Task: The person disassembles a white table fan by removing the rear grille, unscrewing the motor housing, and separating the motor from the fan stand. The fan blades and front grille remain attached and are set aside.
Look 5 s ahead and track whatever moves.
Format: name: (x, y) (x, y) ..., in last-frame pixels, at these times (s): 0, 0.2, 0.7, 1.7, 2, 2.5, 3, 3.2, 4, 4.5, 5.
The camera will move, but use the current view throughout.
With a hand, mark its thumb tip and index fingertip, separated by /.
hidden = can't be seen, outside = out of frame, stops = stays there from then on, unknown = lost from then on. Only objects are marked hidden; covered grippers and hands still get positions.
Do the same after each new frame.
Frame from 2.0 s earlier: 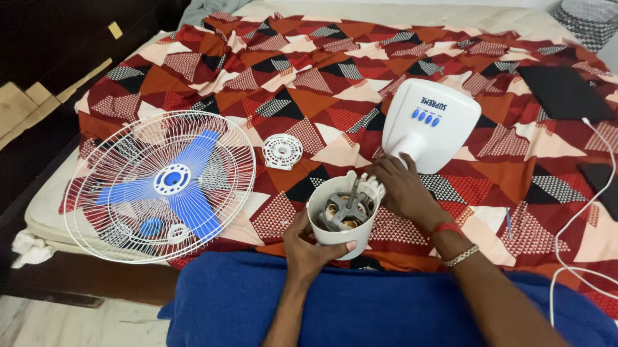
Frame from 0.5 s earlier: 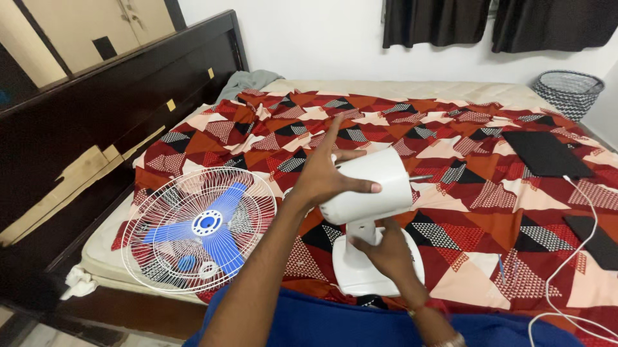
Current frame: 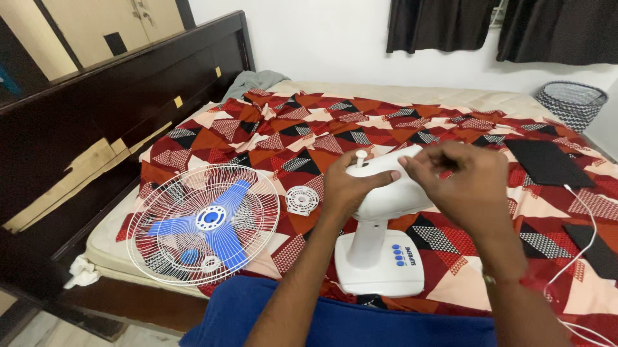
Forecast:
white plastic motor housing cover: (390, 185) (396, 196) (406, 191) (395, 194) stops
small white oscillation knob: (361, 157) (369, 160) (376, 161) (371, 158) stops
left hand: (395, 179)/(372, 155) (404, 185)/(382, 156) (412, 183)/(371, 140) (402, 186)/(381, 153) (408, 189)/(379, 146) (409, 187)/(365, 136) (365, 166)/(371, 160) (359, 164)/(369, 155) stops
right hand: (403, 163)/(415, 157) (379, 149)/(387, 143) (383, 155)/(393, 158) (365, 163)/(373, 155) (376, 166)/(368, 137) (373, 165)/(376, 138) (373, 161)/(377, 142) (374, 164)/(372, 133) (375, 161)/(375, 140) (373, 168)/(368, 136) (370, 166)/(377, 149)

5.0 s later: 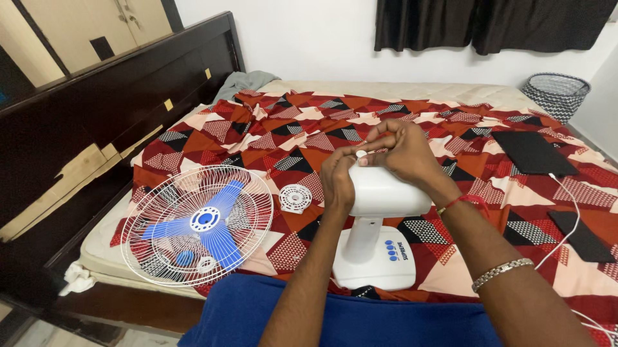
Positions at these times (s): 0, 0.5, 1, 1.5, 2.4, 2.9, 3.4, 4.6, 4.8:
small white oscillation knob: (361, 155) (360, 156) (356, 155) (346, 156) (362, 160) stops
left hand: (348, 159)/(360, 152) (348, 161)/(360, 155) (344, 156)/(355, 164) (336, 163)/(351, 165) (350, 164)/(361, 171) (352, 163)/(360, 170) (352, 167)/(356, 164) (364, 179)/(352, 170) (366, 178)/(344, 160)
right hand: (361, 160)/(368, 143) (359, 170)/(349, 118) (359, 150)/(361, 153) (357, 159)/(352, 154) (374, 163)/(346, 148) (365, 163)/(359, 137) (365, 161)/(387, 144) (364, 166)/(352, 129) (364, 167)/(356, 129)

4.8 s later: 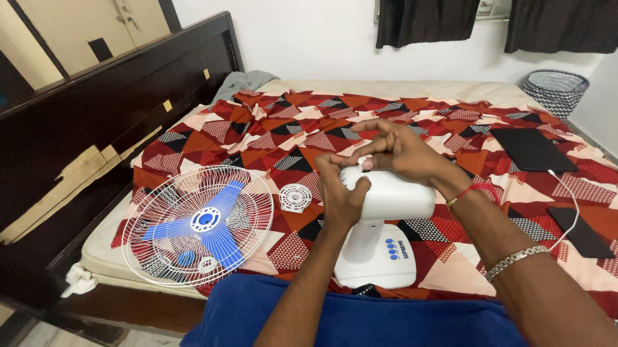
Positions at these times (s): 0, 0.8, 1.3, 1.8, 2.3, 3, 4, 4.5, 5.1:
left hand: (364, 178)/(342, 160) (350, 176)/(351, 166) (365, 181)/(349, 141) (363, 178)/(355, 146) (358, 174)/(356, 152) (347, 160)/(357, 162) (359, 156)/(362, 170) (360, 158)/(362, 173) (358, 153)/(363, 171)
right hand: (362, 167)/(353, 129) (354, 160)/(378, 158) (366, 168)/(356, 151) (355, 165)/(368, 161) (371, 170)/(372, 162) (358, 168)/(374, 159) (383, 186)/(363, 161) (385, 183)/(363, 155) (387, 180)/(368, 147)

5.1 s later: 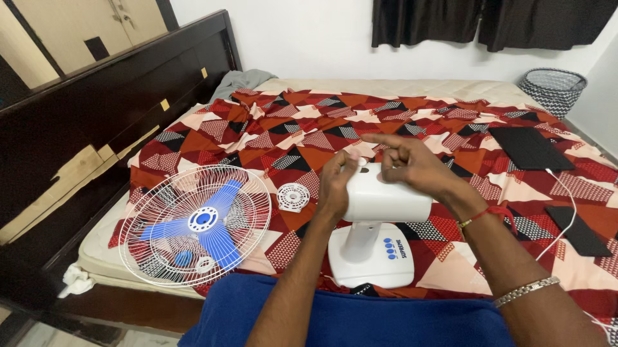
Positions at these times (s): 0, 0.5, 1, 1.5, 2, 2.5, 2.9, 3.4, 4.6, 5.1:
right hand: (384, 178)/(365, 145) (385, 182)/(363, 153) (385, 181)/(366, 160) (384, 184)/(357, 159) (382, 183)/(356, 159) (383, 180)/(364, 157) (385, 182)/(362, 160) (382, 186)/(355, 156) (381, 185)/(354, 155) (381, 184)/(356, 148)

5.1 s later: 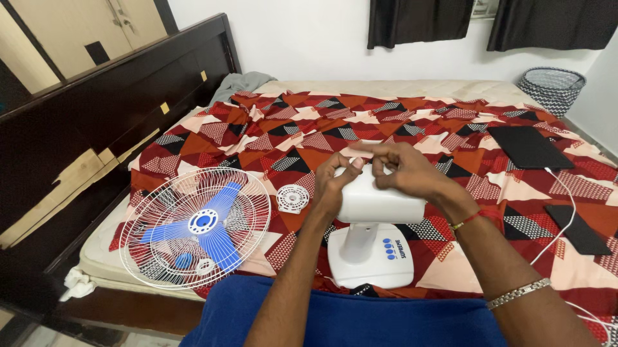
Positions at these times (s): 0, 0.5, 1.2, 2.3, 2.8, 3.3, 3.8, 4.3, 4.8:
small white oscillation knob: (353, 162) (356, 163) (354, 162) (358, 165) (353, 162) (356, 161) (354, 161) (352, 150) (294, 156)
left hand: (359, 160)/(354, 174) (343, 152)/(358, 169) (357, 161)/(355, 176) (349, 155)/(359, 172) (340, 159)/(348, 172) (348, 163)/(346, 163) (362, 166)/(353, 168) (353, 158)/(354, 144) (293, 161)/(296, 147)
right hand: (380, 185)/(354, 150) (380, 180)/(361, 149) (382, 185)/(358, 154) (366, 171)/(359, 160) (350, 167)/(362, 153) (358, 167)/(363, 152) (344, 170)/(370, 166) (356, 147)/(368, 150) (350, 171)/(354, 166)

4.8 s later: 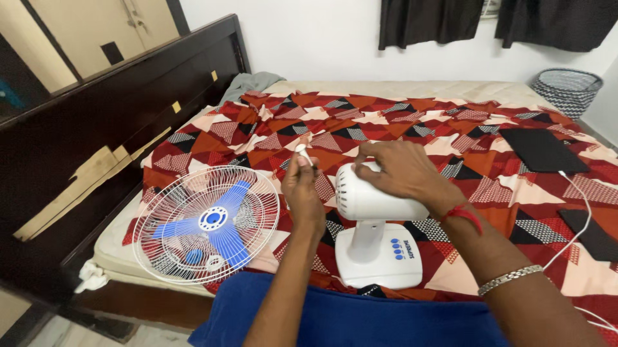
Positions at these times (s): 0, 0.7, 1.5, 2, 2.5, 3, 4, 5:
white plastic motor housing cover: (380, 194) (372, 193) (371, 195) (372, 195) (370, 195) (373, 193) (379, 193) (259, 207)
small white oscillation knob: (304, 154) (288, 231) (295, 237) (295, 237) (295, 237) (295, 237) (295, 237) hidden
left hand: (303, 158)/(306, 144) (289, 235)/(288, 234) (303, 256)/(301, 254) (299, 255)/(298, 252) (321, 266)/(313, 242) (342, 233)/(312, 188) (373, 219)/(339, 167) (241, 239)/(229, 217)
right hand: (359, 169)/(363, 164) (349, 168)/(362, 168) (348, 167)/(359, 168) (349, 169)/(359, 169) (347, 170)/(358, 169) (354, 168)/(357, 165) (435, 185)/(433, 178) (440, 184)/(438, 177)

